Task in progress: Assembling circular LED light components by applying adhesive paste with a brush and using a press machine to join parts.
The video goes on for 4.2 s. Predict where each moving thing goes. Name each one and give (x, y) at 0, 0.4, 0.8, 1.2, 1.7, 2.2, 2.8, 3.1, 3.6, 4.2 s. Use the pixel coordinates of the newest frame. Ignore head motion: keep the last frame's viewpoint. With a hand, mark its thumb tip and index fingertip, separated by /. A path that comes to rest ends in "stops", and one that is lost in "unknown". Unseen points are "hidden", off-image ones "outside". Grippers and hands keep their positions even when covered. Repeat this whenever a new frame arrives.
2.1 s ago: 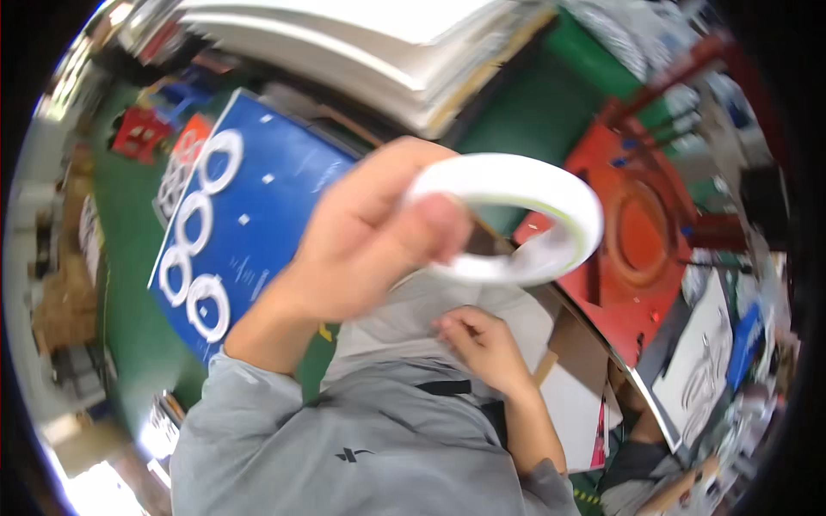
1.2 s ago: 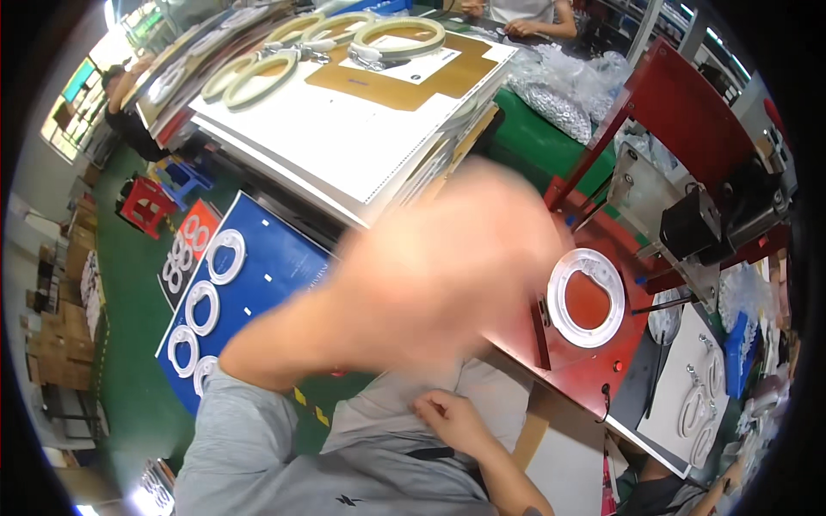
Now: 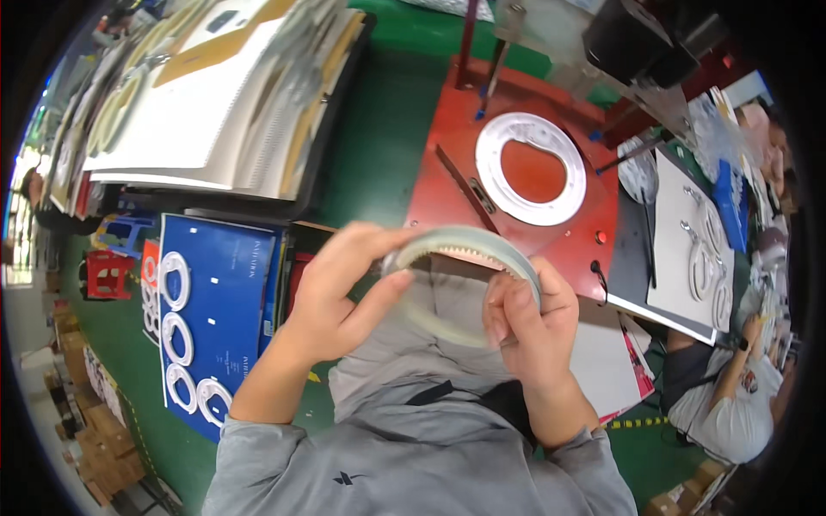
cream toothed ring with clasp: (462, 284) (547, 296) (604, 299) (533, 279) (506, 289) (536, 297) (569, 347) (519, 387) (512, 370) (497, 339)
black paste brush: (648, 239) (648, 239) (648, 239) (645, 235) (655, 213) (671, 232) (586, 296) (536, 292) (578, 385) (671, 244)
left hand: (396, 273)/(410, 230) (437, 308)/(450, 279) (471, 318)/(482, 284) (444, 295)/(450, 262) (420, 296)/(425, 260) (434, 265)/(455, 229) (478, 322)/(497, 294) (451, 350)/(445, 301) (455, 369)/(484, 360) (413, 354)/(439, 331)
right hand: (510, 299)/(492, 289) (542, 318)/(548, 307) (605, 319)/(593, 294) (643, 254)/(655, 251) (661, 234)/(665, 229) (678, 271)/(671, 256) (629, 321)/(629, 295) (602, 318)/(598, 292) (633, 428)/(635, 393) (674, 298)/(665, 278)

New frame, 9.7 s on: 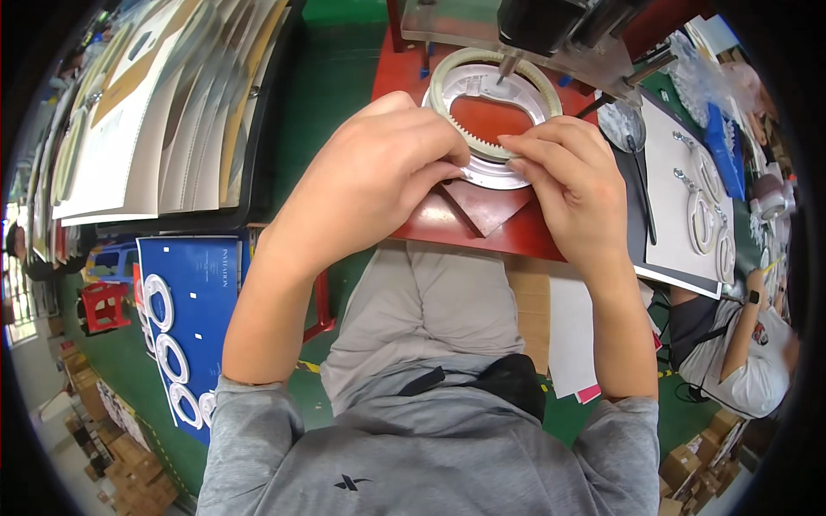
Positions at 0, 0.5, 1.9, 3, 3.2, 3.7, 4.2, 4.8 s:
white plastic ring housing: (490, 128) (490, 128) (490, 128) (490, 128) (490, 128) (488, 127) (483, 182) (582, 270)
cream toothed ring with clasp: (494, 106) (497, 105) (497, 123) (496, 130) (489, 127) (486, 125) (481, 181) (584, 270)
lever-operated press head: (538, 22) (538, 22) (538, 22) (538, 22) (538, 22) outside outside outside
left hand: (448, 168)/(453, 156) (448, 168)/(450, 156) (443, 133)/(434, 109) (448, 107)/(456, 90) (446, 114)/(437, 85) (445, 106)/(420, 82) (454, 240)/(454, 184) (518, 332)/(537, 288)
right hand: (520, 164)/(516, 145) (524, 164)/(517, 140) (504, 178)/(500, 161) (504, 128)/(533, 81) (522, 141)/(537, 96) unknown

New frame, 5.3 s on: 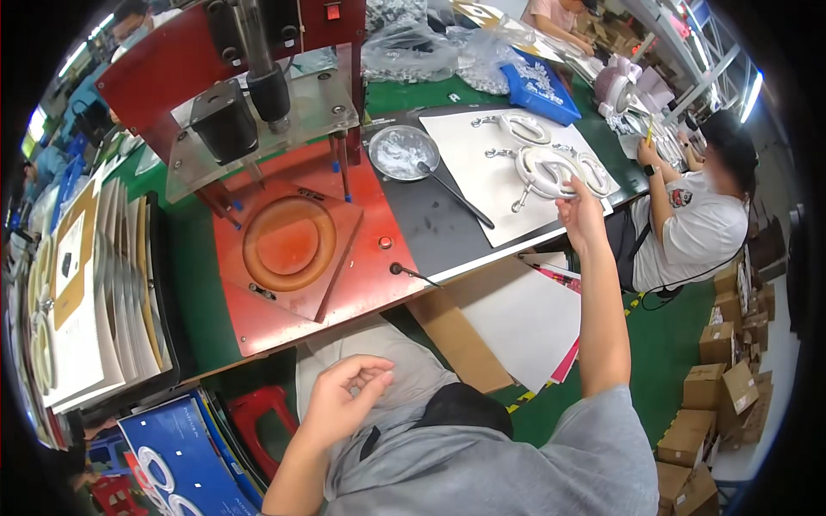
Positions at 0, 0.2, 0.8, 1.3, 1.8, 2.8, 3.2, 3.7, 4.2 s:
white plastic ring housing: (547, 172) (514, 145) hidden hidden hidden hidden hidden hidden hidden
cream toothed ring with clasp: (547, 172) (514, 145) hidden hidden hidden hidden hidden hidden hidden
white plastic ring housing: (186, 515) (186, 515) (186, 515) (186, 515) (191, 515) (286, 244) stops
cream toothed ring with clasp: hidden hidden hidden hidden hidden hidden (36, 288) (57, 249) (138, 334)
left hand: (388, 381)/(390, 366) (384, 381)/(386, 369) (344, 388)/(345, 386) (191, 489)/(178, 489) (211, 511)/(191, 508) (324, 294)/(326, 264) (43, 277)/(32, 263) (58, 264)/(55, 263) (97, 326)/(86, 302)
right hand: (571, 176)/(561, 183) (536, 145)/(531, 154) (530, 145)/(527, 151) (353, 416)/(354, 415) (340, 398)/(344, 399) (343, 418)/(345, 416) (332, 421)/(331, 418) (334, 420)/(333, 416) (305, 427)/(285, 400)

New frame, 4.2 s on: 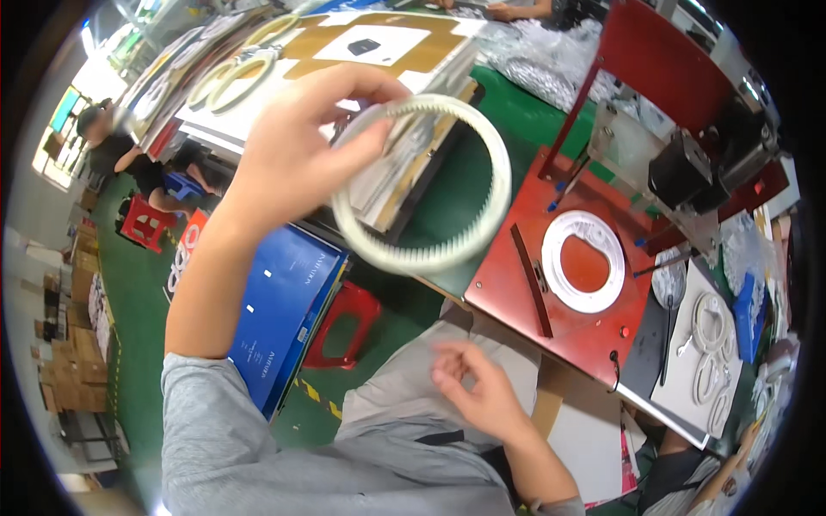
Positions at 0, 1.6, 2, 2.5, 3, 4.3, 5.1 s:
black paste brush: (667, 342) (671, 331) (680, 304) (677, 337) (590, 356) (703, 328) (671, 324)
cream toothed ring with clasp: (421, 183) (535, 341) (528, 346) (545, 366) (547, 395) (503, 379) (501, 335)
left hand: (381, 127)/(392, 96) (487, 342)/(501, 313) (478, 343)/(491, 313) (480, 323)/(512, 300) (482, 334)/(520, 322) (452, 374)/(477, 362) (452, 316)/(467, 287)
right hand: (433, 384)/(439, 348) (670, 344)/(675, 345) (683, 320)/(683, 320) (684, 362)/(673, 350) (620, 387)/(620, 365) (690, 370)/(680, 351) (666, 348)/(674, 342)

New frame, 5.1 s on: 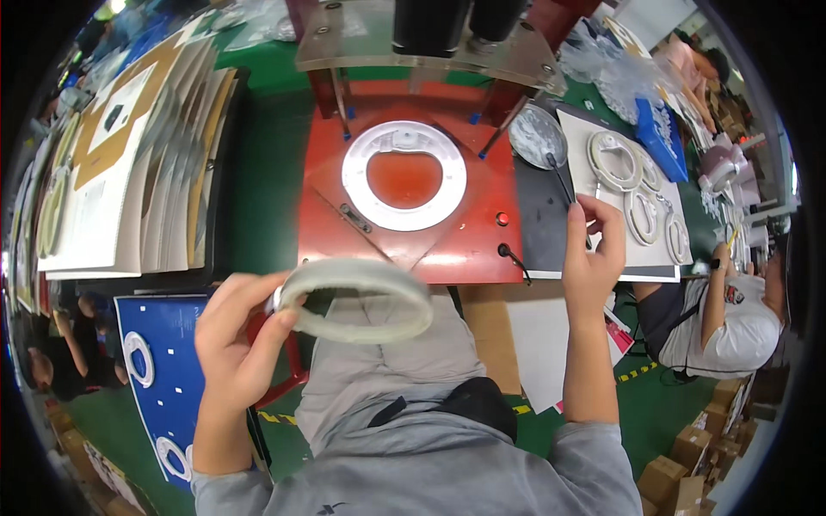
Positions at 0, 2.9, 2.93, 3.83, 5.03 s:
black paste brush: (563, 186) (517, 196) stops
cream toothed ring with clasp: (355, 301) (404, 149) (412, 148) stops
lever-operated press head: (429, 26) (445, 62) (453, 60) (435, 66) (435, 66)
left hand: (291, 313)/(287, 278) (438, 180)/(411, 154) (431, 182)/(407, 155) (320, 221)/(305, 190) (379, 212)/(379, 200)
right hand: (570, 213)/(577, 203) (678, 105)/(678, 86) (683, 117)/(684, 92) (517, 238)/(516, 210) (452, 198)/(439, 183)

